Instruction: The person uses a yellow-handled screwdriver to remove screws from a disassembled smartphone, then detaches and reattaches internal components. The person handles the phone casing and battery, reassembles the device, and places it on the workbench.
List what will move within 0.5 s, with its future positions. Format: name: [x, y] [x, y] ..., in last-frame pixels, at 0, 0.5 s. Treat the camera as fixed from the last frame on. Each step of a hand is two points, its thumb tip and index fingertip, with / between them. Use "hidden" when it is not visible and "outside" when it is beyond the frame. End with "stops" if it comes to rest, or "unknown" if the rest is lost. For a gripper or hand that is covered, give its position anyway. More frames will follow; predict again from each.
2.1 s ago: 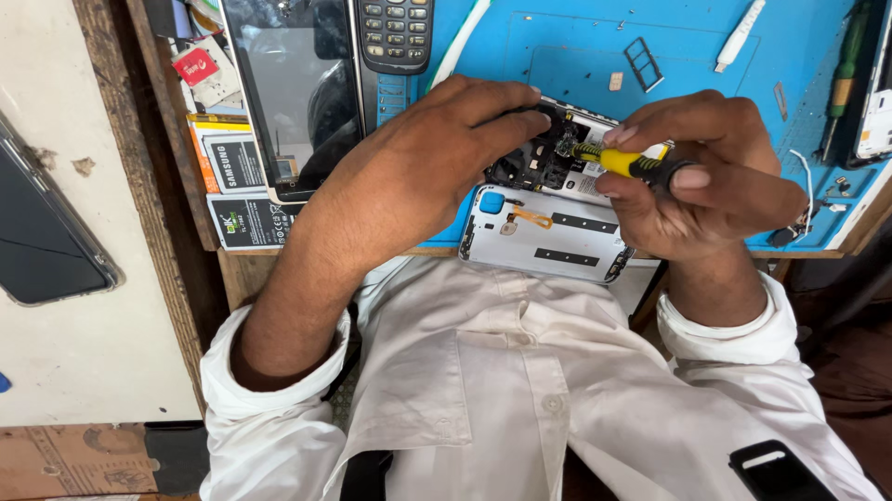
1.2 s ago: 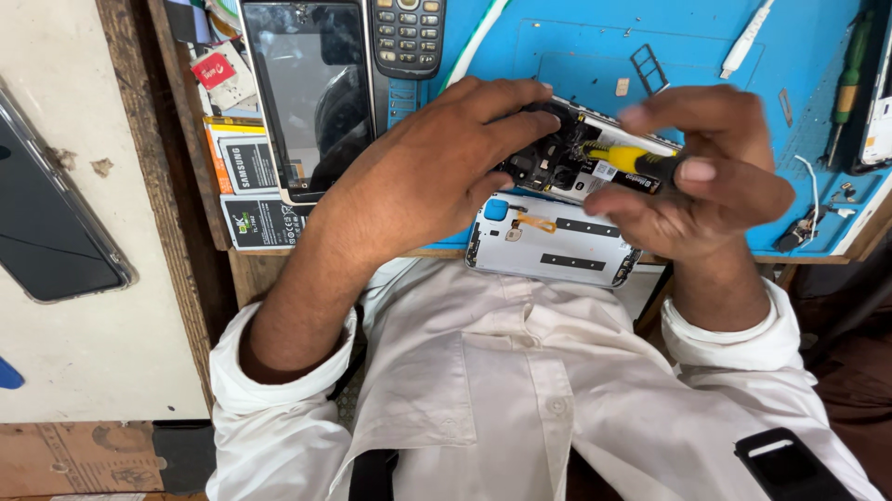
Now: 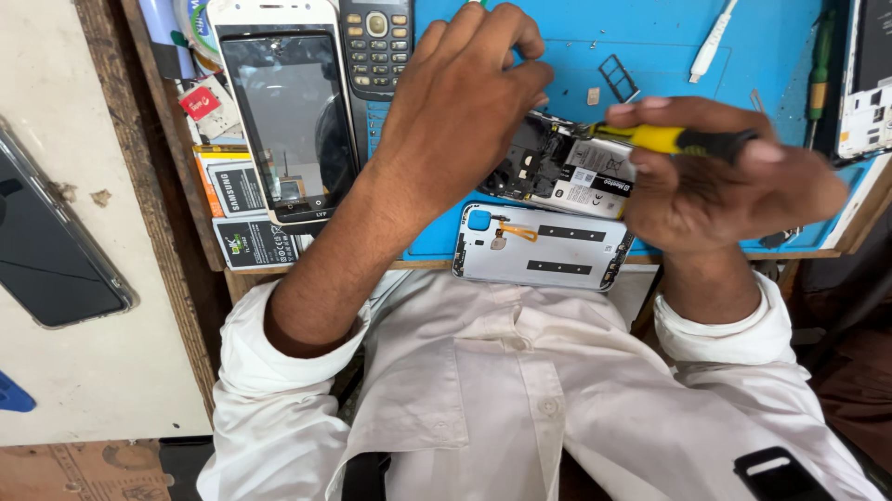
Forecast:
yellow and black screwdriver: [663, 139] [635, 135]
left hand: [523, 90]/[534, 87] [535, 124]/[539, 102]
right hand: [652, 131]/[787, 136] [600, 165]/[686, 118]

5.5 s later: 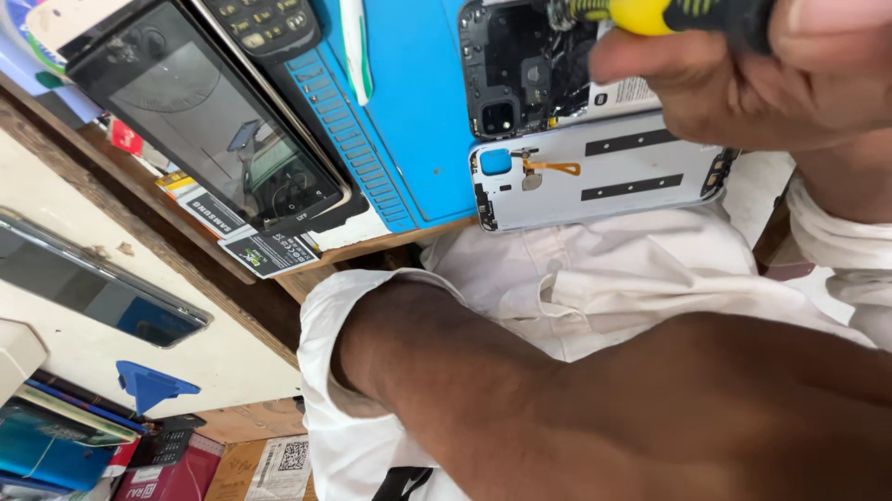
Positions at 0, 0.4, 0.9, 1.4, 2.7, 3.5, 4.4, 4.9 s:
yellow and black screwdriver: [652, 14] outside outside outside [586, 142] [547, 190] [538, 149] [544, 150]
left hand: outside [558, 246]/[556, 267] [587, 22]/outside [601, 18]/outside [464, 183]/[458, 105] [438, 170]/[454, 103] [452, 152]/[464, 78] [449, 123]/[469, 46]
right hand: [626, 76]/[652, 4] outside outside outside [570, 144]/[694, 141] [558, 189]/[602, 183] [564, 164]/[596, 158] [556, 174]/[566, 143]

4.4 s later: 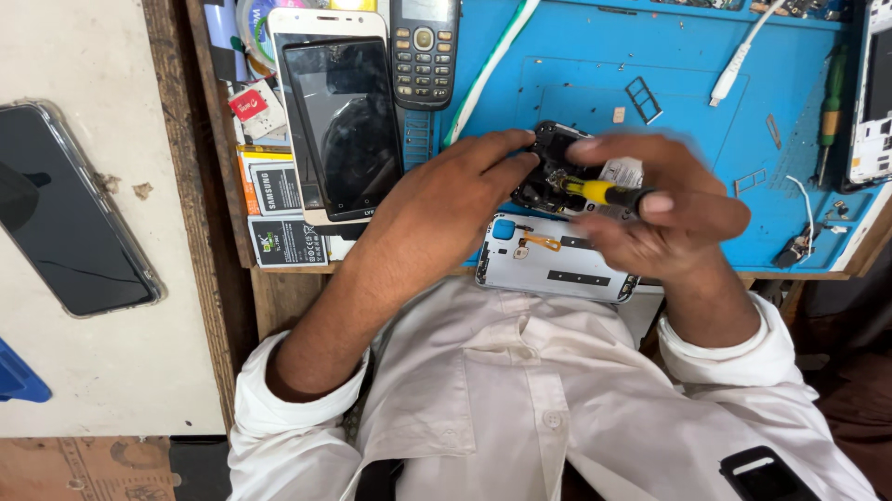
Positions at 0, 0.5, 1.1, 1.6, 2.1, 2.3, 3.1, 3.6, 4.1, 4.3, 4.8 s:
yellow and black screwdriver: [602, 192] [605, 194] [649, 185] [750, 152] [582, 219] [579, 222] [552, 242] [557, 224] [556, 215] [547, 224] [554, 224]
left hand: [503, 195]/[533, 152] [513, 174]/[551, 134] [518, 184]/[555, 153] [558, 104]/[573, 100] [518, 163]/[538, 139] [496, 173]/[534, 151] [496, 171]/[527, 155] [494, 170]/[519, 158] stops
right hand: [605, 210]/[649, 197] [590, 220]/[640, 183] [630, 190]/[735, 174] [710, 154]/[865, 162] [568, 235]/[643, 213] [572, 238]/[642, 227] [535, 246]/[592, 251] [541, 232]/[606, 232] [548, 239]/[626, 229] [533, 262]/[591, 225] [556, 231]/[596, 203]

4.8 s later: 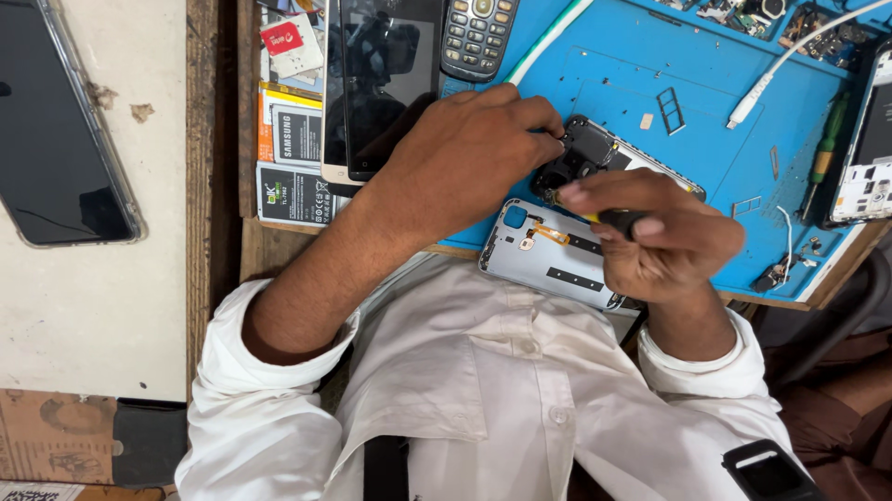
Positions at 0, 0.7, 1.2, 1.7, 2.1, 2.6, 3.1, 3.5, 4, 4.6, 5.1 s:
yellow and black screwdriver: [596, 213] [612, 198] [747, 165] [703, 176] [649, 186] [627, 198] [625, 206] [624, 185] [619, 191] [633, 192] [718, 175]
left hand: [527, 158]/[552, 150] [531, 157]/[555, 147] [610, 163]/[619, 145] [598, 88]/[615, 83] [541, 196]/[590, 141] [531, 200]/[605, 114] [531, 201]/[611, 108] [535, 204]/[607, 111] [531, 204]/[604, 112] [537, 213]/[604, 119] [593, 158]/[592, 147]
right hand: [595, 221]/[645, 195] [591, 222]/[672, 193] [733, 173]/[868, 176] [684, 175]/[796, 177] [630, 199]/[726, 188] [612, 214]/[689, 216] [619, 202]/[678, 201] [612, 205]/[695, 192] [601, 229]/[677, 202] [628, 213]/[687, 184] [715, 172]/[820, 184]

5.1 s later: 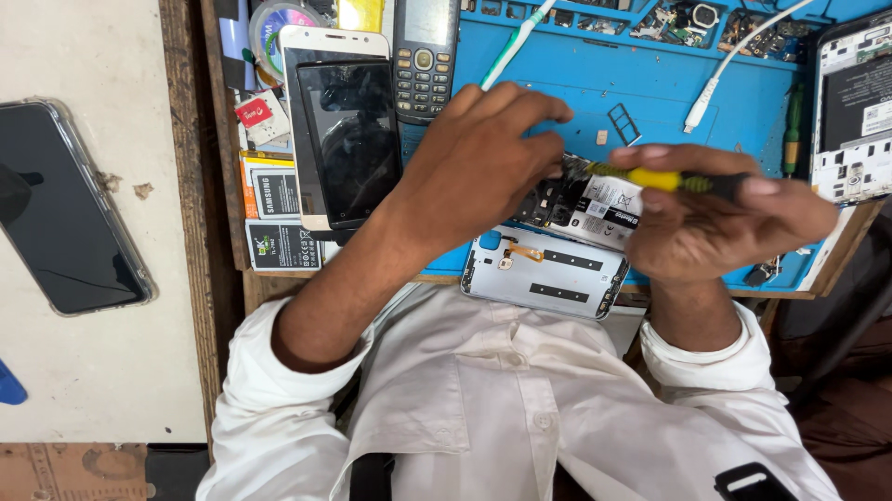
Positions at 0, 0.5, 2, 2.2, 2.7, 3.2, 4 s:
yellow and black screwdriver: [658, 180] [613, 170] [593, 186] [602, 178] [602, 166] [634, 179] [640, 151]
left hand: [551, 173]/[549, 163] [524, 111]/[543, 103] [515, 235]/[549, 131] [518, 236]/[552, 134] [520, 235]/[553, 135] [529, 234]/[555, 139] [552, 121]/[559, 108]
right hand: [657, 176]/[750, 179] [608, 174]/[683, 164] [597, 188]/[633, 167] [588, 192]/[639, 169] [572, 207]/[649, 164] [608, 191]/[682, 161] [610, 159]/[709, 147]

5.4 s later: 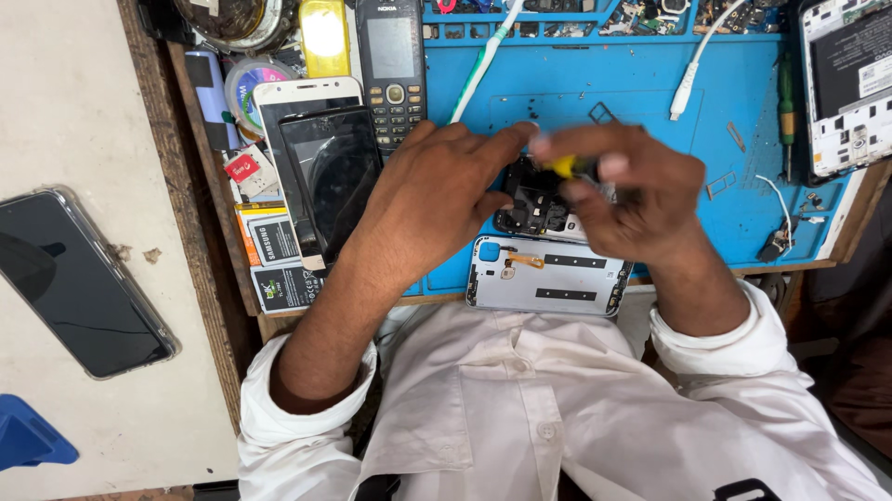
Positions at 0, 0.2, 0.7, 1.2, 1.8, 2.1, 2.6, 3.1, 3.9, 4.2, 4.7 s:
yellow and black screwdriver: [566, 166] [587, 160] [581, 170] [574, 165] [608, 158] [597, 155] [584, 155] [565, 165] [568, 153] [564, 144] [566, 159]
left hand: [506, 204]/[526, 125] [508, 203]/[528, 123] [507, 204]/[528, 125] [509, 202]/[530, 125] [528, 173]/[535, 143] [507, 145]/[512, 130] [502, 145]/[507, 138] [501, 194]/[514, 143] [510, 198]/[532, 113] stops
right hand: [549, 205]/[605, 156] [579, 165]/[635, 144] [558, 195]/[615, 163] [564, 202]/[628, 148] [613, 165]/[693, 145] [602, 160]/[668, 138] [586, 171]/[644, 141] [569, 171]/[605, 156] [562, 187]/[619, 149] [553, 179]/[613, 140] [561, 180]/[605, 149]

